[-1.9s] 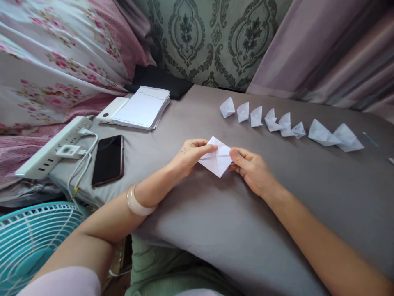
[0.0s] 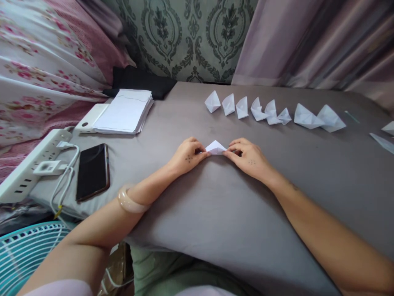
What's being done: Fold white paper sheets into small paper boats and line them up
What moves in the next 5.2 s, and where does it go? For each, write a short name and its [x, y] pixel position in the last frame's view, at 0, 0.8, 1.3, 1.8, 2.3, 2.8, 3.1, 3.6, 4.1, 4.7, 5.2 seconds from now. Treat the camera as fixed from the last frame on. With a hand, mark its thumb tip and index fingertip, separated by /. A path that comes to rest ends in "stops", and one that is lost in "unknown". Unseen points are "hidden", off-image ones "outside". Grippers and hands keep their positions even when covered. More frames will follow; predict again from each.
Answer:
white folded paper boat: [215, 148] [215, 148] [216, 149] [216, 142] [211, 151] [219, 152] [212, 137] [218, 148] [214, 140] [211, 136] [218, 139]
left hand: [209, 153]/[206, 155] [207, 150]/[201, 152] [208, 152]/[204, 153] [208, 143]/[201, 137] [212, 144]/[212, 144] [217, 150]/[213, 153] [210, 142]/[205, 147] [217, 151]/[210, 154] [212, 144]/[206, 152] [210, 141]/[207, 146] [214, 143]/[214, 153]
right hand: [224, 152]/[226, 155] [225, 150]/[231, 154] [225, 151]/[230, 154] [228, 141]/[232, 140] [224, 141]/[224, 134] [220, 141]/[222, 153] [211, 149]/[211, 157] [220, 141]/[220, 133] [227, 131]/[226, 132] [220, 144]/[218, 141] [220, 142]/[218, 144]

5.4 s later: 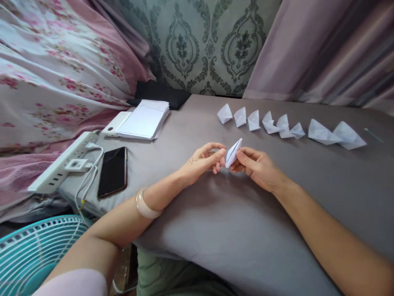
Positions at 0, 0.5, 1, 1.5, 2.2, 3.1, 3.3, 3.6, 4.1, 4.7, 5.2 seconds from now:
white folded paper boat: [233, 153] [231, 158] [227, 159] [226, 158] [234, 156] [239, 151] [240, 150] [235, 155] [234, 154] [231, 158] [230, 154]
left hand: [227, 151]/[228, 153] [227, 159]/[223, 160] [227, 157]/[218, 158] [227, 156]/[220, 147] [244, 147]/[235, 150] [238, 146]/[235, 151] [238, 150]/[232, 154] [238, 152]/[230, 158] [236, 155]/[231, 145] [234, 149]/[231, 156] [234, 155]/[239, 149]
right hand: [235, 152]/[229, 157] [237, 152]/[231, 160] [230, 154]/[228, 157] [230, 155]/[233, 148] [238, 149]/[232, 155] [233, 153]/[230, 160] [234, 153]/[231, 160] [238, 150]/[236, 156] [240, 150]/[239, 151] [237, 156]/[233, 155] [237, 152]/[233, 150]

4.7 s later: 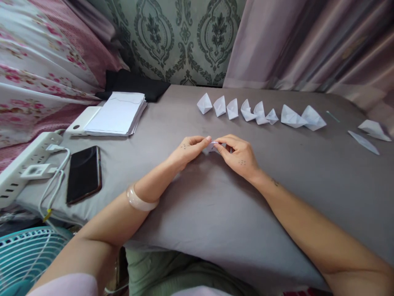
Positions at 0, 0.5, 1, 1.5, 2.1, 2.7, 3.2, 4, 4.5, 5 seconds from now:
white folded paper boat: [211, 147] [210, 143] [211, 141] [211, 142] [212, 148] [212, 147] [213, 144] [207, 141] [218, 151] [218, 153]
left hand: [213, 138]/[211, 146] [213, 144]/[218, 138] [216, 141]/[217, 137] [217, 145]/[217, 139] [212, 145]/[212, 140] [200, 145]/[206, 147] [204, 146]/[200, 146] [201, 136]/[196, 128] [214, 141]/[212, 135] [213, 141]/[211, 139]
right hand: [216, 145]/[213, 144] [216, 141]/[213, 139] [218, 139]/[215, 138] [220, 141]/[215, 139] [221, 143]/[216, 142] [225, 142]/[222, 142] [231, 141]/[225, 141] [227, 147]/[220, 143] [211, 150]/[209, 148] [210, 152]/[208, 156]

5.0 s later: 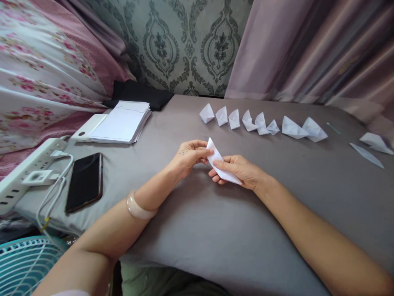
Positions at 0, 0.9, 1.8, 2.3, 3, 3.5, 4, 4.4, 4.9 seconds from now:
white folded paper boat: [220, 164] [215, 150] [210, 152] [211, 150] [214, 159] [212, 159] [215, 165] [214, 167] [214, 168]
left hand: [216, 152]/[213, 149] [213, 144]/[207, 152] [207, 138]/[205, 146] [211, 142]/[208, 142] [210, 157]/[213, 149] [209, 157]/[212, 153] [208, 160]/[208, 163] [209, 165]/[206, 166] [209, 169]/[211, 163]
right hand: [212, 162]/[210, 166] [211, 163]/[210, 166] [209, 162]/[209, 169] [213, 161]/[216, 165] [222, 157]/[218, 162] [218, 161]/[214, 160] [218, 161]/[222, 169] [218, 168]/[218, 168] [218, 171]/[217, 167]

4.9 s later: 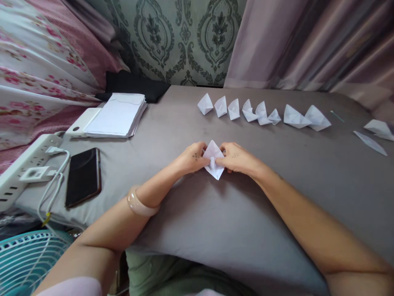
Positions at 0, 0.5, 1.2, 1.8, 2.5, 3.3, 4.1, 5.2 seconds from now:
white folded paper boat: [214, 160] [213, 161] [205, 139] [206, 139] [207, 146] [196, 139] [185, 105] [189, 100]
left hand: [208, 161]/[210, 155] [209, 164]/[209, 157] [197, 137]/[199, 129] [196, 137]/[199, 128] [205, 131]/[204, 142] [191, 133]/[194, 138] [165, 115]/[170, 122] [174, 127]/[177, 129]
right hand: [217, 163]/[217, 159] [217, 164]/[216, 160] [204, 154]/[205, 155] [212, 154]/[210, 156] [213, 160]/[211, 160] [203, 161]/[203, 159] [186, 116]/[189, 119] [197, 156]/[194, 152]

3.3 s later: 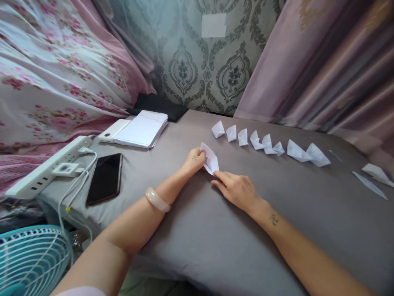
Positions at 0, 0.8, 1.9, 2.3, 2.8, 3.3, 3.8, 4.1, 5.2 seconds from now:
white folded paper boat: [210, 159] [202, 128] [205, 125] stops
white paper sheet: [143, 128] [143, 128] [143, 128] [143, 128] [143, 128] [143, 128] [148, 126] [148, 126] [215, 196]
left hand: [205, 153]/[207, 157] [184, 134]/[186, 140] [190, 145]/[191, 147] [173, 139]/[174, 140] [146, 142]/[144, 130] [147, 147]/[147, 134] [146, 144]/[148, 134] [142, 133]/[146, 134] [254, 247]/[233, 235]
right hand: [215, 180]/[214, 177] [202, 137]/[203, 140] [210, 174]/[206, 170] [214, 174]/[208, 173] [214, 174]/[209, 173] [214, 174]/[209, 174] [214, 174]/[209, 174] [214, 174]/[209, 174] [224, 177]/[223, 170]

